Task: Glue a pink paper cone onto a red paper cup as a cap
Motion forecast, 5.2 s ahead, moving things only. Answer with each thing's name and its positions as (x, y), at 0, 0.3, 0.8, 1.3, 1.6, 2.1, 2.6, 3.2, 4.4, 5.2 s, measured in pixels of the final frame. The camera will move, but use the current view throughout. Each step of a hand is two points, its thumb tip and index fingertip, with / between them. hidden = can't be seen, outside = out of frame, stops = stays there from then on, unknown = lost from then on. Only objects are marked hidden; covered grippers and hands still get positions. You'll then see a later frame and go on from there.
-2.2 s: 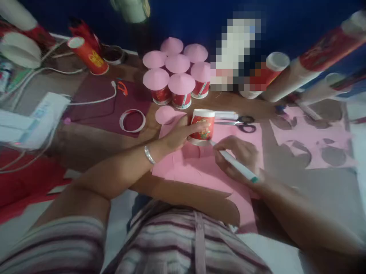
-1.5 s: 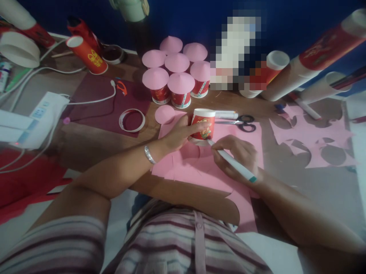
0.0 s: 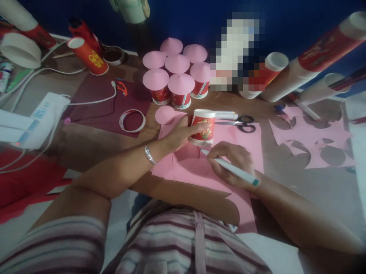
white marker with teal end: (231, 167) (228, 174) (223, 178) (222, 179) (224, 177) (234, 170) (230, 169) (231, 167) (228, 166) (231, 162)
left hand: (213, 124)/(207, 122) (212, 122)/(206, 121) (200, 112)/(206, 111) (204, 118)/(206, 115) (204, 118)/(207, 113) (206, 120)/(204, 114) stops
right hand: (209, 158)/(210, 160) (208, 164)/(207, 166) (207, 164)/(205, 168) (206, 165)/(204, 169) (207, 163)/(207, 165) (212, 157)/(213, 158) (211, 156)/(211, 157) (211, 154)/(212, 155) (210, 155)/(209, 155) (215, 150)/(213, 150)

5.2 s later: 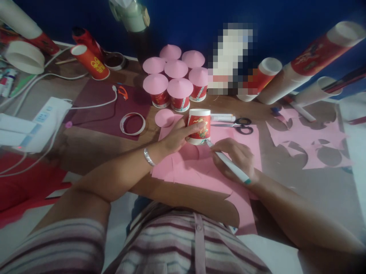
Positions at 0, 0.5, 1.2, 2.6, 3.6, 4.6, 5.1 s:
left hand: (206, 123)/(205, 118) (207, 123)/(204, 118) (207, 124)/(205, 119) (211, 129)/(204, 125) (209, 129)/(203, 121) (207, 127)/(203, 119) (211, 130)/(204, 120)
right hand: (213, 151)/(212, 152) (211, 153)/(210, 155) (210, 153)/(209, 156) (210, 153)/(209, 154) (209, 154)/(209, 156) (209, 159)/(210, 160) (209, 154)/(209, 157)

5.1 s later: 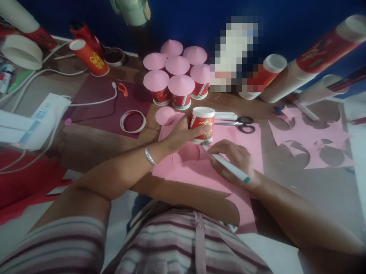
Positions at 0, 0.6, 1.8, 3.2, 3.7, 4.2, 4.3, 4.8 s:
left hand: (212, 129)/(205, 118) (212, 129)/(205, 117) (212, 128)/(205, 120) (204, 118)/(204, 116) (204, 113)/(205, 112) (210, 123)/(201, 117) (210, 119)/(203, 120) (208, 117)/(202, 116)
right hand: (210, 153)/(210, 156) (211, 152)/(211, 155) (211, 154)/(208, 155) (214, 156)/(212, 156) (211, 158)/(210, 158) (208, 160)/(207, 160) (209, 158)/(208, 158) (206, 156)/(206, 157)

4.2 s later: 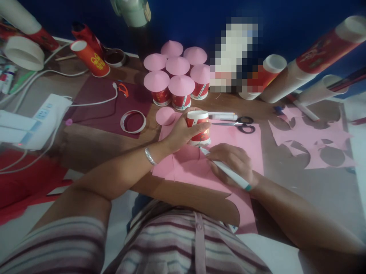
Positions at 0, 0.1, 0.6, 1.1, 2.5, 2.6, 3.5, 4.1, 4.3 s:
left hand: (210, 123)/(201, 117) (210, 120)/(203, 121) (208, 117)/(202, 116) (208, 117)/(202, 118) (204, 114)/(201, 114) (204, 114)/(201, 114) (206, 118)/(204, 114) stops

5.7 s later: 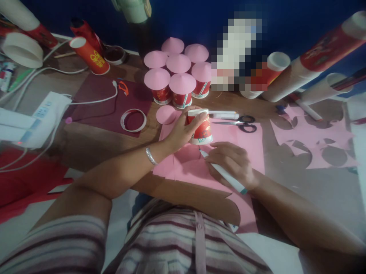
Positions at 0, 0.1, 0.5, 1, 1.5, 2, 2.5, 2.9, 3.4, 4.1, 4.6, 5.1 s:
white marker with teal end: (224, 173) (223, 172) (224, 171) (226, 168) (224, 166) (228, 172) (224, 169) (218, 174) (220, 173) (231, 167) stops
left hand: (205, 112)/(201, 112) (204, 111)/(202, 112) (207, 114)/(203, 112) (210, 118)/(202, 112) (211, 118)/(202, 114) (213, 119)/(203, 114) (202, 109)/(202, 106) (212, 123)/(205, 107) (206, 122)/(207, 106) (210, 120)/(212, 117) (210, 121)/(211, 118) (207, 121)/(207, 120)
right hand: (207, 161)/(206, 164) (207, 161)/(206, 164) (207, 160)/(206, 163) (210, 155)/(208, 157) (209, 155)/(208, 157) (209, 161)/(207, 162) (208, 157)/(207, 160) (205, 165)/(201, 167) (206, 164)/(203, 165) (212, 157)/(211, 158) stops

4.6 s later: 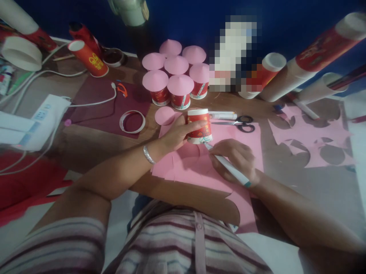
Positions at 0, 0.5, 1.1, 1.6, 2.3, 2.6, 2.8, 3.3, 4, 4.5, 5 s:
white marker with teal end: (228, 164) (228, 166) (229, 165) (227, 164) (227, 163) (228, 163) (227, 163) (227, 163) (234, 151) (234, 152) (227, 155)
left hand: (208, 122)/(209, 119) (205, 121)/(205, 120) (204, 121)/(202, 121) (206, 123)/(204, 121) (206, 122)/(204, 121) (206, 122)/(203, 122) (206, 122)/(203, 121) (207, 123)/(203, 122) (206, 124)/(203, 121) (200, 116)/(207, 113) (208, 128)/(204, 107)

